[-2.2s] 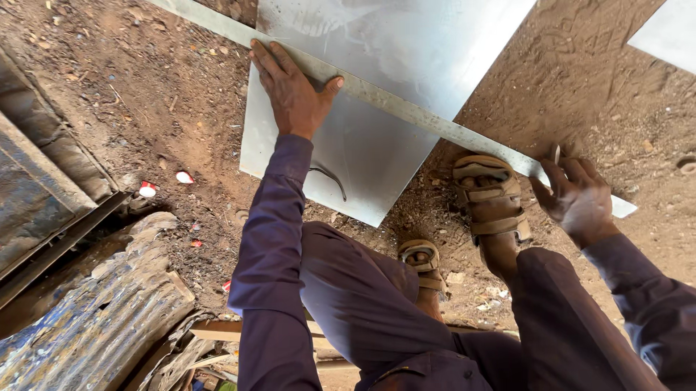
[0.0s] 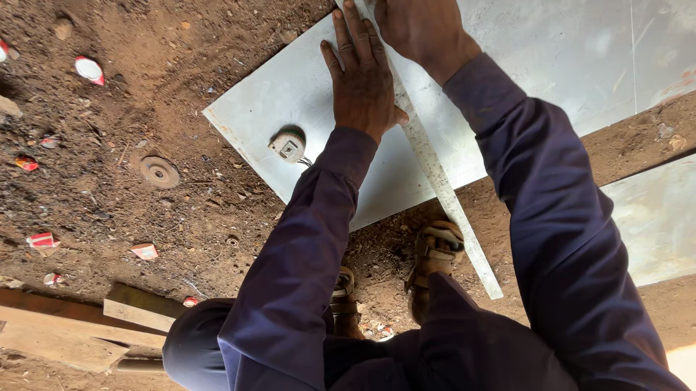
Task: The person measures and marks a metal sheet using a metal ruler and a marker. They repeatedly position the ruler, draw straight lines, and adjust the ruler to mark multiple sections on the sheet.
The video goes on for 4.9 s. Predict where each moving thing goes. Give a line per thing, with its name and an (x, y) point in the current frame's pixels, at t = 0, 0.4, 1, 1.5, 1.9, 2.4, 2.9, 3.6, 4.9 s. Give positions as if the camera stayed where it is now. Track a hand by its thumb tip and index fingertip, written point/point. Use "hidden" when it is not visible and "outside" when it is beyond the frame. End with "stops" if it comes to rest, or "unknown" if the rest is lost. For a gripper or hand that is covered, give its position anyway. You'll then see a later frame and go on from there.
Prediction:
long steel ruler: (399, 96) (407, 108) (407, 109) (406, 106) (394, 99) (385, 102) (454, 85) (458, 94) (458, 94)
green and white tape measure: (288, 146) (288, 146) (288, 146) (288, 146) (288, 146) hidden hidden (353, 191) (350, 231)
white chalk marker: hidden hidden hidden (442, 146) (437, 129) (432, 94) (485, 36) hidden hidden
left hand: (405, 114)/(364, 16) (404, 117)/(369, 36) (402, 116)/(367, 43) (405, 109)/(361, 17) (358, 151)/(355, 113) (301, 147)/(308, 119) (302, 153)/(310, 124) (368, 189)/(371, 172) (370, 222)/(367, 225)

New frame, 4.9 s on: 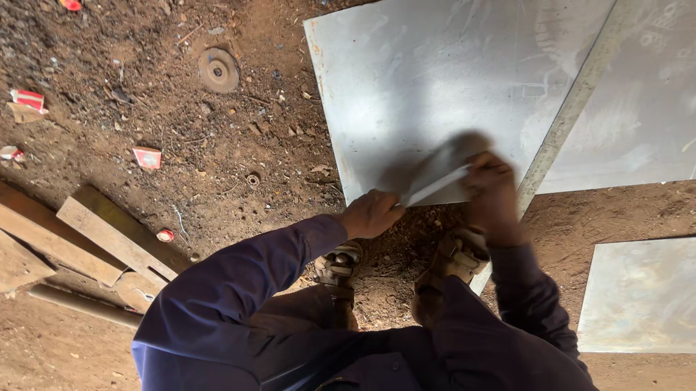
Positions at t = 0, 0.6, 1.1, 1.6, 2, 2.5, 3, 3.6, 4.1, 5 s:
green and white tape measure: (386, 209) (361, 193) (441, 202) (488, 224) (505, 208) (500, 203) (517, 214) (547, 218) (556, 219) (557, 224)
white chalk marker: hidden (510, 169) (512, 154) (520, 124) (484, 142) (441, 166) (454, 143) (507, 166) (519, 182) (517, 194)
left hand: (399, 210)/(392, 213) (368, 194)/(365, 203) (439, 182)/(447, 189) (467, 209)/(476, 208) (490, 195)/(497, 196) (487, 193)/(496, 198) (496, 200)/(510, 198) (524, 202)/(552, 203) (532, 203)/(554, 200) (541, 209)/(551, 206)
right hand: (471, 179)/(473, 179) (502, 177)/(511, 157) (508, 152)/(511, 149) (519, 125)/(525, 117) (481, 140)/(475, 137) (440, 162)/(436, 167) (450, 142)/(451, 144) (501, 165)/(502, 166) (513, 184)/(512, 180) (511, 197)/(512, 194)

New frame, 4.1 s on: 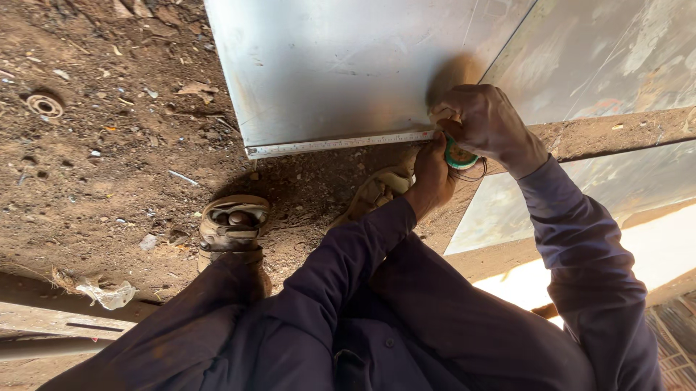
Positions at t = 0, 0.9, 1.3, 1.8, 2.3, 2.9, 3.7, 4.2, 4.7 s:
green and white tape measure: (461, 153) (457, 156) (457, 155) (455, 157) (461, 147) (463, 116) outside hidden hidden
white chalk marker: (443, 115) (437, 128) (436, 128) (432, 132) (464, 85) (513, 24) outside outside outside
left hand: (437, 134)/(454, 131) (440, 139)/(448, 137) (441, 138)/(447, 136) (444, 139)/(448, 137) (435, 129)/(460, 131) (443, 96)/(455, 99) outside outside outside
right hand: (436, 117)/(437, 113) (430, 131)/(432, 128) (430, 130)/(433, 128) (427, 131)/(431, 132) (458, 82)/(458, 88) (498, 25)/(503, 19) outside outside outside

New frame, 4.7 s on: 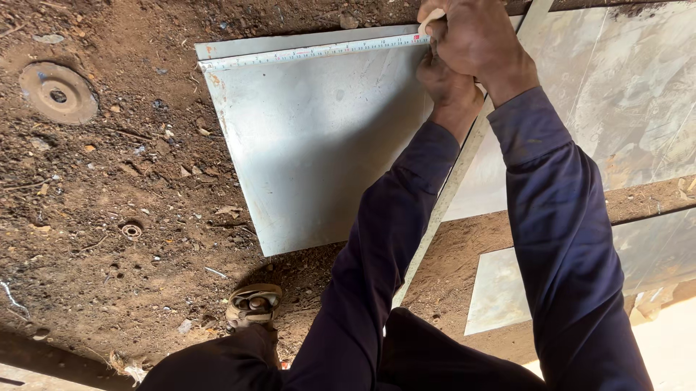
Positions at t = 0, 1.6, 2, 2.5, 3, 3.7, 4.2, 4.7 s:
long steel ruler: (483, 119) (483, 119) (483, 119) (447, 163) (447, 170) (384, 181) (385, 158) (376, 155)
green and white tape measure: hidden (468, 45) (434, 83) (375, 145) (308, 212) stops
white chalk marker: (431, 21) hidden (498, 176) hidden hidden (395, 260) (400, 268) (395, 268)
left hand: (443, 25)/(451, 25) (429, 24)/(453, 20) (398, 61)/(419, 54) (374, 127)/(367, 120) (327, 191)/(327, 174) (364, 122)/(378, 112) (371, 70)/(394, 13) (352, 77)/(369, 12)
right hand: (432, 28)/(427, 26) outside (500, 175)/(497, 174) (397, 237)/(429, 227) (407, 234)/(428, 231) (393, 248)/(401, 241) (379, 269)/(395, 264) (378, 270)/(388, 268)

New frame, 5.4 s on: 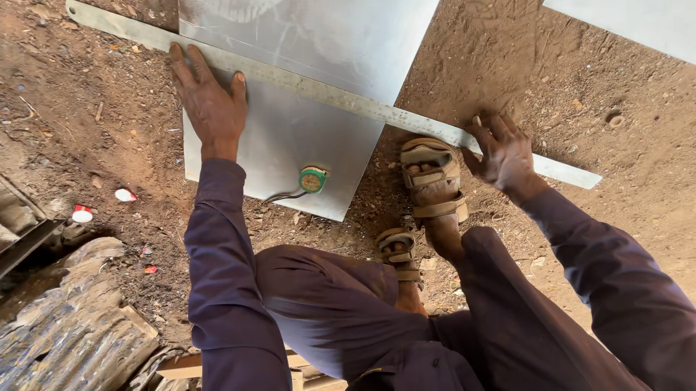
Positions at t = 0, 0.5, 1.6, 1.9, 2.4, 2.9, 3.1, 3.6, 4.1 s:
long steel ruler: (332, 96) (325, 97) (314, 87) (313, 88) (312, 88) (311, 89) (311, 89) (320, 99) (324, 101)
left hand: (241, 77)/(187, 47) (241, 76)/(185, 46) (246, 72)/(193, 43) (247, 74)/(194, 45) (246, 75)/(193, 45) (247, 76)/(193, 47) (246, 75)/(193, 45) (272, 82)/(185, 48) (274, 88)/(177, 37)

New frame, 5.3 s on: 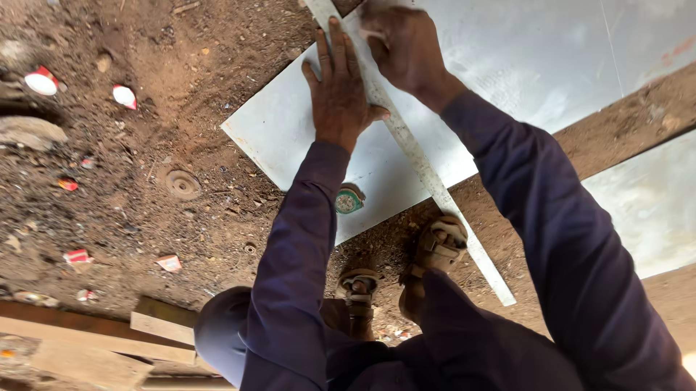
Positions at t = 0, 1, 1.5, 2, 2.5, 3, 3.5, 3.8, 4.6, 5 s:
long steel ruler: (386, 111) (395, 121) (396, 123) (396, 124) (391, 113) (458, 84) (564, 122) (541, 99) (499, 49) (499, 49)
green and white tape measure: (348, 199) (348, 199) (348, 199) (348, 199) (348, 199) (348, 199) (344, 197) (341, 197) (339, 182) (371, 178)
white chalk marker: (373, 36) hidden hidden (462, 189) hidden hidden hidden hidden hidden hidden
left hand: (387, 115)/(341, 33) (391, 113)/(351, 46) (389, 109)/(349, 47) (386, 104)/(347, 42) (376, 103)/(353, 52) (317, 84)/(307, 77) (384, 172)/(368, 155) (352, 190)/(349, 175) (358, 186)/(348, 173) (369, 191)/(369, 171)

